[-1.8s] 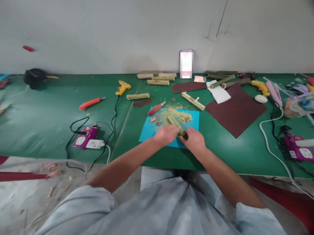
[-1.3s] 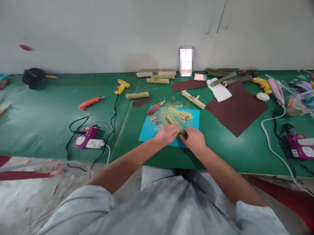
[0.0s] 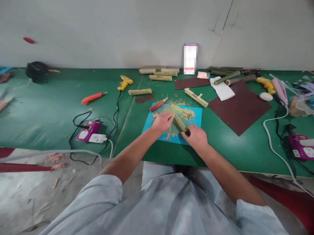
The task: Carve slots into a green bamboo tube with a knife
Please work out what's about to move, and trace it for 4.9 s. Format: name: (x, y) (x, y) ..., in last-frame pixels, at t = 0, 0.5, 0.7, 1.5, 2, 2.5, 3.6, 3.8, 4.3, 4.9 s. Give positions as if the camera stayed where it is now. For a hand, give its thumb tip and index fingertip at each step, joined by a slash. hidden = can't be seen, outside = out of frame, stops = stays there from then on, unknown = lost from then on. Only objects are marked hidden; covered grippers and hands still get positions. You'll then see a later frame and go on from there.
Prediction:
left hand: (177, 123)/(178, 125) (179, 125)/(179, 126) (179, 125)/(179, 126) (175, 119)/(177, 118) (173, 116)/(176, 116) (181, 105)/(184, 106) (172, 115)/(174, 113) stops
right hand: (183, 132)/(187, 132) (183, 133)/(187, 132) (183, 133)/(187, 132) (182, 133)/(187, 129) (184, 131)/(188, 130) (185, 127)/(187, 123) (183, 130)/(185, 125) stops

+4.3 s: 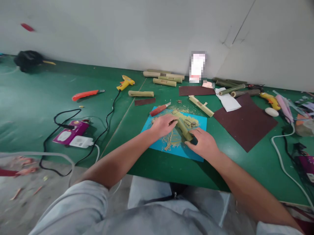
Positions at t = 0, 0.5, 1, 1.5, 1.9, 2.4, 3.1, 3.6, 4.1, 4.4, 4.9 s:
right hand: (188, 142)/(189, 135) (187, 142)/(188, 134) (187, 141)/(191, 139) stops

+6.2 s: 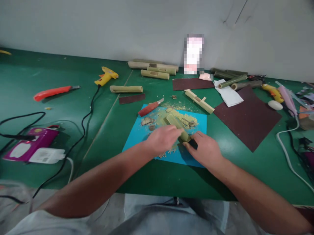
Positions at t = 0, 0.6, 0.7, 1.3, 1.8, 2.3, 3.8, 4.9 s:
small thin knife blade: (181, 131) hidden hidden hidden (185, 134) (185, 133) (190, 135) (187, 135)
left hand: (177, 129)/(180, 125) (174, 125)/(177, 121) (171, 121)/(174, 119) (178, 129)/(181, 126) (183, 136)/(187, 132) (183, 137)/(187, 132) (188, 141)/(191, 137) (184, 137)/(187, 132)

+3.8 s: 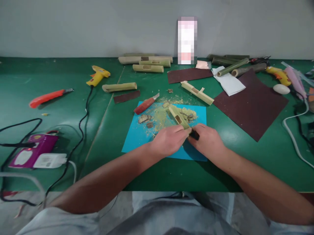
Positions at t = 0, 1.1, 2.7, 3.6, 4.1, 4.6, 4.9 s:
small thin knife blade: (188, 130) (186, 130) (187, 133) (186, 133) (187, 130) (185, 128) (184, 123)
left hand: (186, 136)/(189, 132) (181, 132)/(186, 127) (184, 138)/(189, 133) (185, 137)/(189, 133) (184, 136)/(189, 130) (182, 134)/(186, 128) (181, 129)/(187, 124)

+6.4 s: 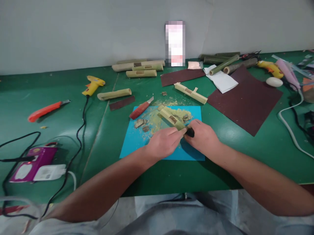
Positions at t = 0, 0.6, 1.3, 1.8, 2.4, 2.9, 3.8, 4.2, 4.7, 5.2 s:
green bamboo tube with slot: (176, 121) (177, 121) (177, 120) (193, 119) (186, 132) (186, 132) (181, 128) stops
small thin knife blade: (184, 131) (186, 130) (184, 127) (174, 126) (167, 122) (165, 119) (167, 118) (170, 120) (165, 117) (167, 122)
left hand: (182, 136)/(186, 130) (183, 135)/(187, 131) (180, 133)/(185, 128) (172, 132)/(178, 125) (166, 127)/(171, 121) (166, 122)/(170, 116) (168, 120)/(173, 118) (172, 123)/(174, 120) (166, 120)/(167, 114) (167, 125)/(171, 125)
right hand: (186, 132)/(189, 131) (187, 133)/(190, 133) (186, 131)/(190, 131) (201, 117)/(202, 112) (181, 111)/(180, 110) (172, 121)/(174, 126) (182, 128)/(181, 128) (181, 127)/(179, 125) (179, 127)/(178, 125) (180, 129)/(177, 125)

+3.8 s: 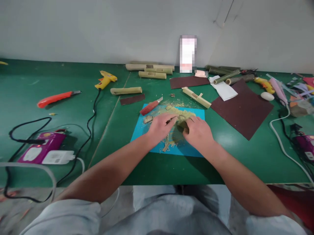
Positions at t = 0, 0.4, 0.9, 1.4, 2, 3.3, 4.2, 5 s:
right hand: (188, 127)/(186, 127) (187, 126)/(184, 125) (184, 127)/(183, 125) (185, 128)/(183, 124) (183, 126)/(183, 125) stops

